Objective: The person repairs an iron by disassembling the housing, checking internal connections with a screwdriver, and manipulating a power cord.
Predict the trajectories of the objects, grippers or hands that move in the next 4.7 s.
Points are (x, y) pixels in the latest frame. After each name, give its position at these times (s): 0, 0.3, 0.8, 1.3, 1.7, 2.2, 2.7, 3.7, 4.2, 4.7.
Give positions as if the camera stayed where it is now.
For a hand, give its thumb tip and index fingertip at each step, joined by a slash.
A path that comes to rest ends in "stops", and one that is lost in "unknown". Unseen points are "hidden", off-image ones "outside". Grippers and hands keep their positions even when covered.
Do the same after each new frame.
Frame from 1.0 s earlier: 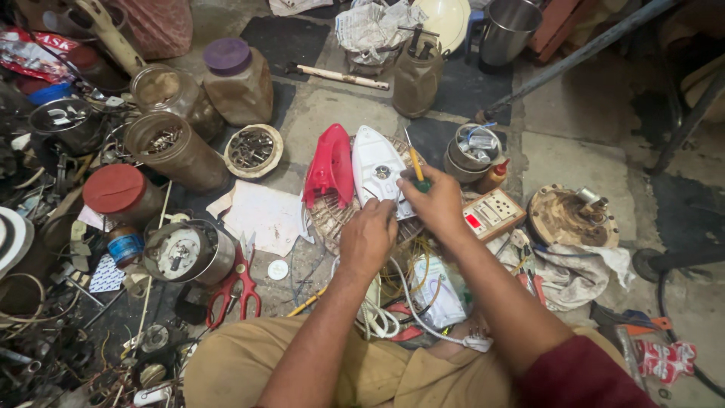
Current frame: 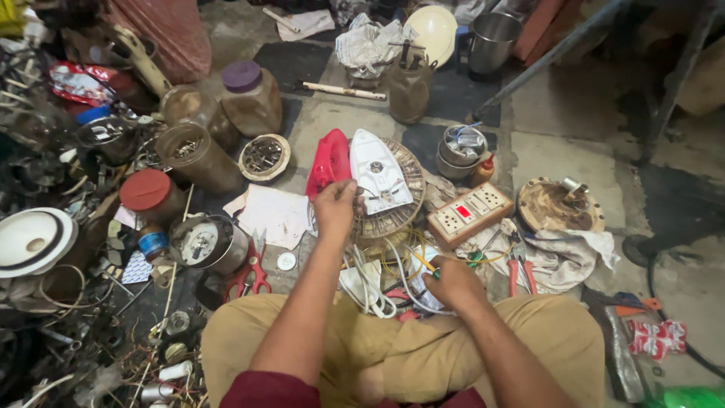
green and yellow screwdriver: (432, 267) (427, 275) (416, 269) stops
white power cord with plug: (385, 286) (385, 286) (385, 286) (392, 272) (392, 268) (390, 270) (390, 274) (388, 277) (391, 274) (386, 267)
left hand: (353, 185)/(356, 184) (360, 186)/(363, 184) (375, 202)/(372, 193) (391, 189)/(389, 185) (388, 202)/(393, 184) (387, 197)/(395, 186) (379, 197)/(392, 194) (389, 202)/(390, 201) stops
right hand: (425, 278)/(433, 266) (426, 285)/(432, 276) (421, 265)/(426, 246) (399, 208)/(418, 183) (399, 208)/(421, 184) (397, 208)/(421, 183) (411, 210)/(411, 200) (402, 203)/(408, 205) (418, 213)/(415, 201) (406, 207)/(402, 200)

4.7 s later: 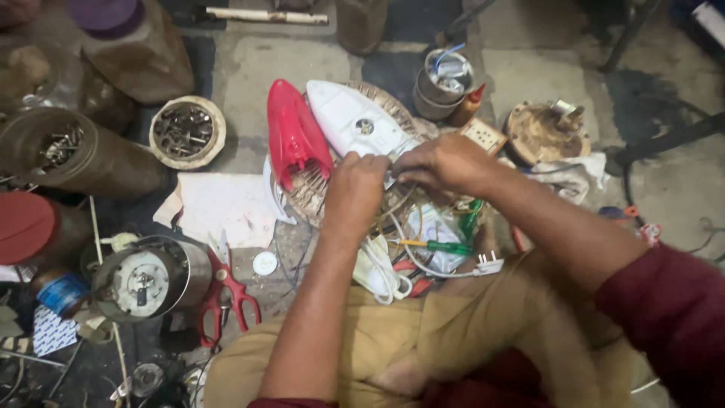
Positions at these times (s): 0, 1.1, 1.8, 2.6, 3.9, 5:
left hand: (376, 172)/(383, 168) (394, 174)/(395, 161) (393, 172)/(395, 163) (395, 165)/(395, 162) (378, 167)/(386, 161) (382, 168)/(390, 161)
right hand: (405, 180)/(398, 171) (415, 188)/(414, 169) (403, 180)/(403, 166) (404, 180)/(407, 170) (404, 177)/(402, 172) (399, 169)/(398, 175)

